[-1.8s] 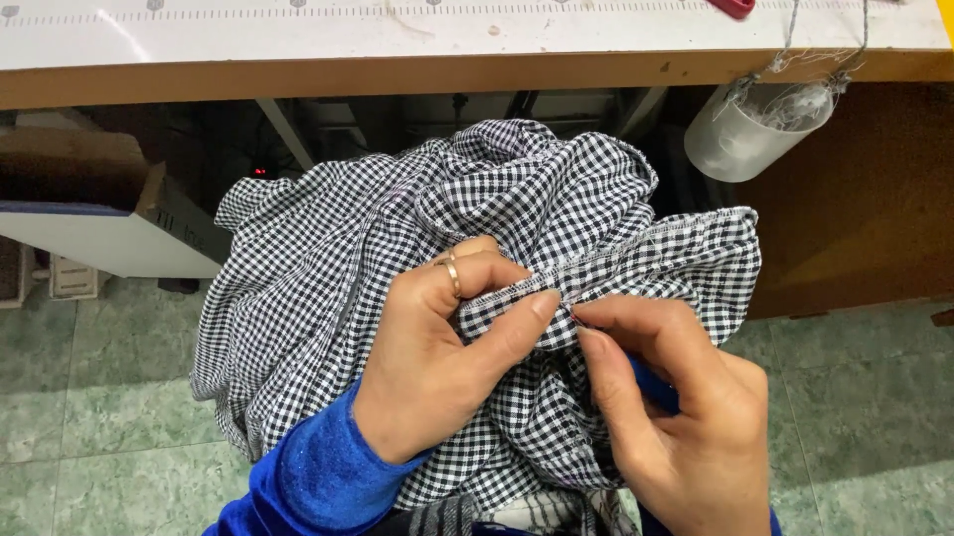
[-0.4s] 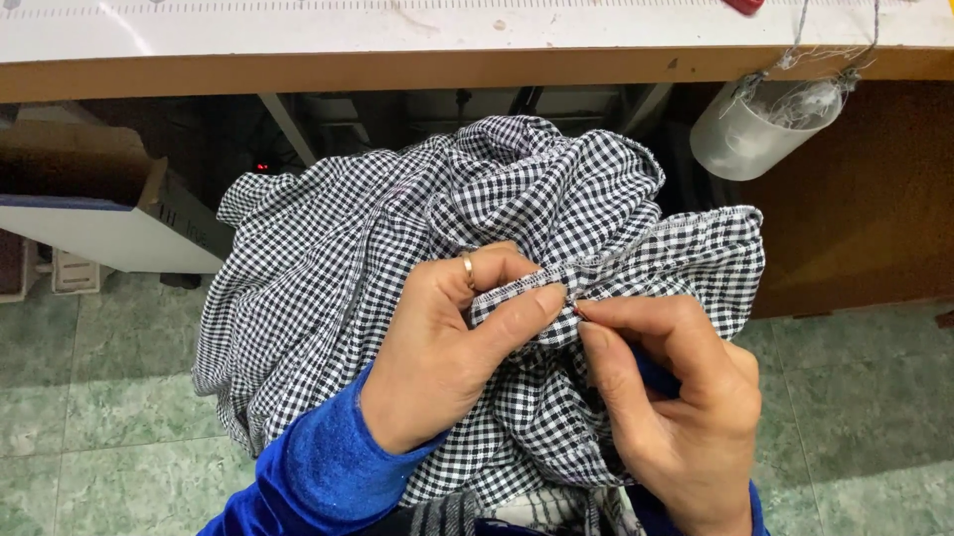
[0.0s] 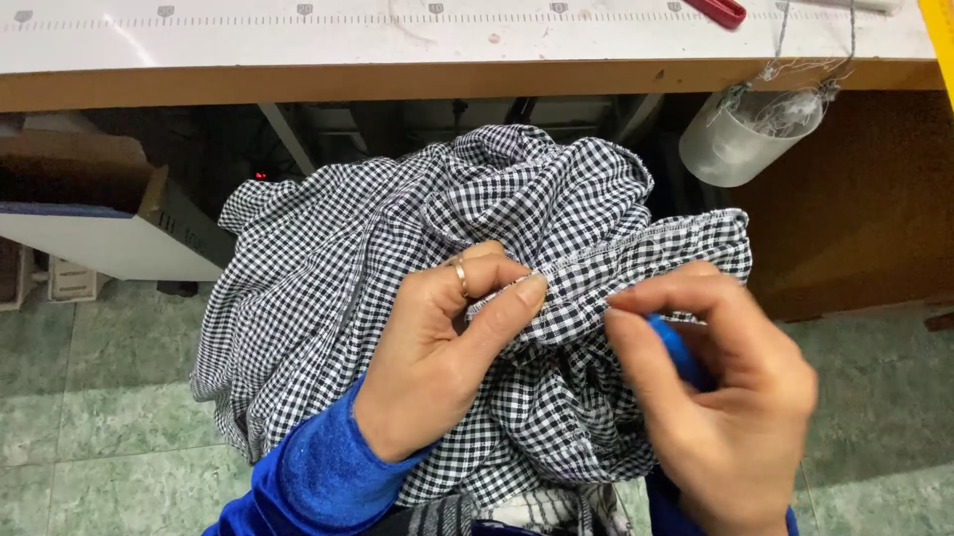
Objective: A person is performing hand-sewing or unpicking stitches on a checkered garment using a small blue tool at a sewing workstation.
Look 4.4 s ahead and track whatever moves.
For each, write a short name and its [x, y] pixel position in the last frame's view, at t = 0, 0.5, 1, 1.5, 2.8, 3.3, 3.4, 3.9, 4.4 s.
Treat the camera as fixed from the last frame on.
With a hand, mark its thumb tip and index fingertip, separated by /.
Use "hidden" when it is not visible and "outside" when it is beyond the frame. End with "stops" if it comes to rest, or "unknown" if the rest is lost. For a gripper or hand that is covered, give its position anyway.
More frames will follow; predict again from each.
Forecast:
blue seam ripper: [671, 344] [619, 329] [680, 361] [620, 367] [627, 395] stops
left hand: [540, 285]/[543, 318] [545, 297]/[549, 319] [522, 282]/[500, 328] [508, 296]/[506, 327] [502, 293]/[500, 326] [502, 293]/[500, 326] [502, 291]/[500, 324] [512, 307]/[497, 323] [511, 305]/[497, 329]
right hand: [614, 310]/[624, 312] [574, 318]/[587, 321] [644, 337]/[617, 323] [543, 358]/[575, 334] [579, 352]/[563, 323] [575, 351]/[559, 325] stops

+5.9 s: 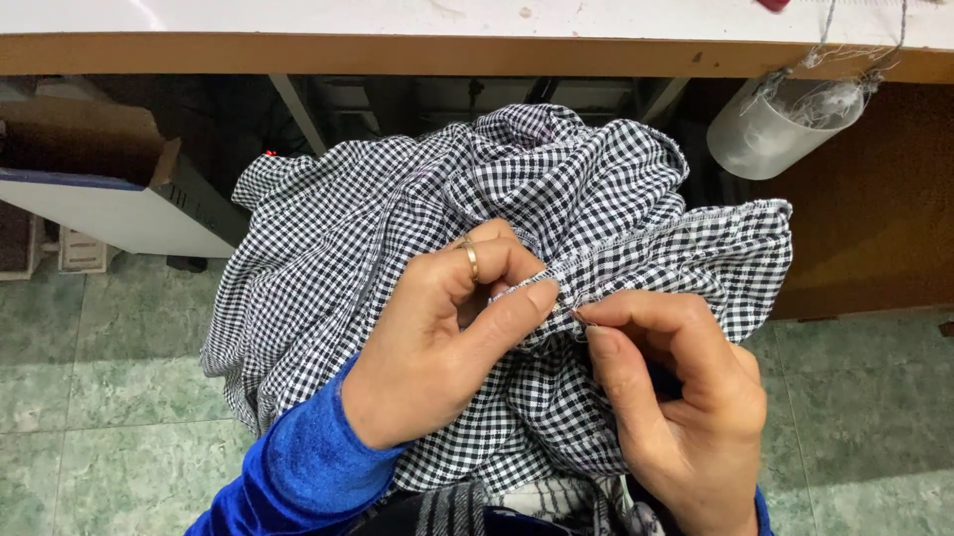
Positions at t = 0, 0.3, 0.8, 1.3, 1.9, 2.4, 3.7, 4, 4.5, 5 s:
blue seam ripper: [656, 375] [665, 369] [644, 350] [653, 368] [670, 397] [667, 396] [653, 383] [651, 377] [637, 362] [637, 346]
left hand: [553, 289]/[543, 317] [549, 277]/[530, 311] [552, 288]/[548, 326] [546, 282]/[539, 320] [545, 279]/[532, 317] [549, 292]/[544, 307] [550, 293]/[534, 302] [549, 294]/[538, 306] [554, 294]/[549, 307] [572, 302]/[561, 316]
right hand: [603, 330]/[593, 315] [690, 355]/[668, 341] [582, 323]/[604, 318] [655, 382]/[634, 341] [612, 343]/[588, 310] [607, 341]/[588, 309] [586, 328]/[570, 303] [589, 327]/[574, 306] [585, 314]/[592, 310] [641, 272]/[621, 298]

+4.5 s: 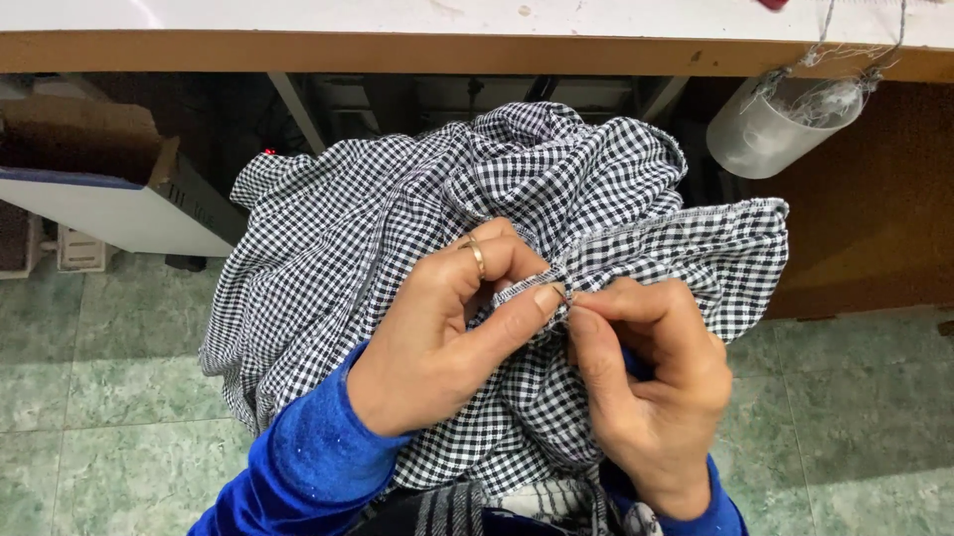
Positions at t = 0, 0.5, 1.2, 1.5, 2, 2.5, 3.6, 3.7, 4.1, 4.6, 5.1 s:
blue seam ripper: [634, 360] [634, 345] [634, 322] [710, 281] [695, 309] [692, 319] [668, 359] [667, 359] [665, 359] [665, 357] [688, 317]
left hand: [550, 292]/[545, 305] [568, 300]/[558, 314] [539, 288]/[543, 299] [531, 278]/[527, 299] [540, 290]/[540, 305] [530, 260]/[547, 259] [555, 277]/[544, 305] [550, 272]/[541, 303] [550, 273]/[539, 303] [547, 273]/[536, 301] [549, 273]/[541, 308]
right hand: [582, 312]/[589, 309] [637, 270]/[618, 296] [570, 297]/[593, 295] [662, 256]/[676, 269] [639, 272]/[626, 262] [636, 289]/[639, 280] [610, 305]/[596, 270] [608, 309]/[599, 269] [604, 309]/[596, 269] [605, 305]/[595, 270] [612, 285]/[631, 270]

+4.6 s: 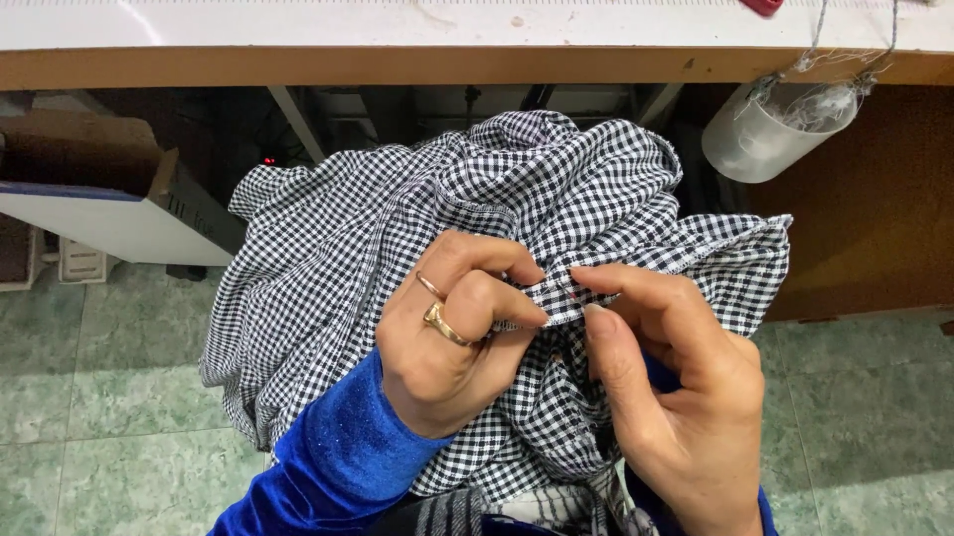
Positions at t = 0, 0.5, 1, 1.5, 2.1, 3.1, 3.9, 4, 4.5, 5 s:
blue seam ripper: [656, 368] [678, 327] [706, 296] [648, 331] [642, 325] [731, 265] [794, 305] [795, 306] [761, 340] [681, 323]
left hand: [536, 284]/[526, 313] [539, 284]/[531, 319] [543, 276]/[529, 320] [551, 273]/[525, 313] [554, 273]/[527, 308] [522, 304]/[506, 335] [522, 282]/[499, 336] [523, 278]/[503, 333] [522, 284]/[555, 281] [547, 314]/[542, 314]
right hand: [596, 315]/[586, 280] [602, 296]/[621, 280] [652, 260]/[669, 276] [579, 299]/[583, 293] [595, 323]/[606, 331] [649, 269]/[699, 306] [695, 245]/[702, 255] [696, 248]/[706, 256] [631, 325]/[640, 317] [657, 322]/[636, 309]

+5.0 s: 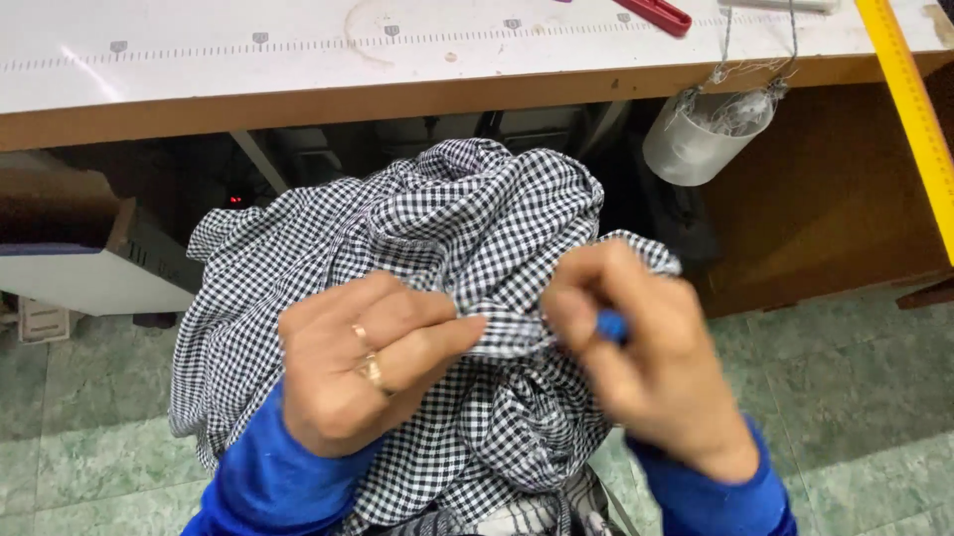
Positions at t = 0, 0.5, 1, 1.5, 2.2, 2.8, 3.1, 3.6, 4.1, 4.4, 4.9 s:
blue seam ripper: [611, 325] [684, 320] [694, 278] [602, 351] [600, 322] [630, 304] [530, 328] [653, 311] [647, 306] [623, 310] [570, 322]
left hand: [481, 328]/[476, 328] [404, 294]/[439, 269] [472, 275]/[470, 317] [464, 275]/[456, 332] [462, 272]/[419, 341] [465, 274]/[420, 340] [464, 277]/[442, 343] [480, 282]/[491, 316] [471, 275]/[457, 331] [472, 274]/[450, 331] [472, 266]/[464, 315]
right hand: [591, 325]/[570, 315] [599, 307]/[599, 235] [623, 242]/[628, 217] [549, 325]/[540, 305] [542, 306]/[555, 283] [580, 284]/[593, 286] [481, 316]/[495, 326] [575, 289]/[571, 285] [565, 281]/[571, 296] [557, 302]/[569, 307] [540, 311]/[537, 315]

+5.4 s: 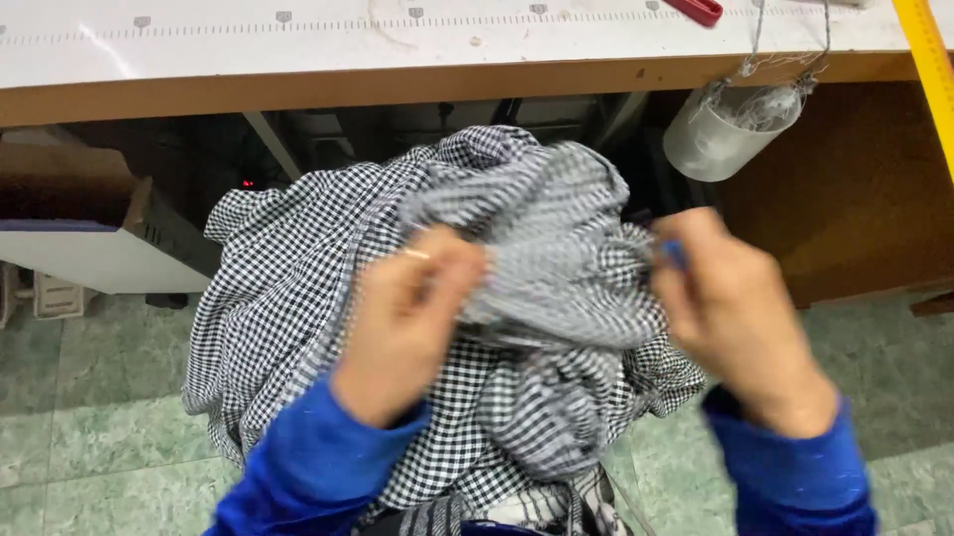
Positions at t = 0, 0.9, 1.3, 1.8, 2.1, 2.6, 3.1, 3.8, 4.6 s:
black and white checkered garment: [444, 308] [437, 305] [438, 305] [437, 304] [439, 303] [437, 305] [436, 304] [456, 254] [460, 243]
blue seam ripper: [672, 253] [593, 306] [657, 277] [672, 275] [666, 266] [589, 306] [616, 268] [865, 80] [853, 75]
left hand: [475, 257]/[488, 283] [487, 258]/[496, 291] [488, 260]/[503, 284] [487, 259]/[499, 283] [482, 259]/[495, 287] [488, 260]/[500, 286] [488, 264]/[502, 285] [480, 278]/[485, 297] [477, 287]/[476, 291]
right hand: [666, 267]/[658, 239] [551, 312]/[561, 310] [597, 282]/[600, 260] [613, 271]/[621, 266] [612, 261]/[622, 267] [542, 307]/[553, 305] [576, 259]/[586, 264] [815, 81]/[823, 88] [809, 82]/[803, 71]

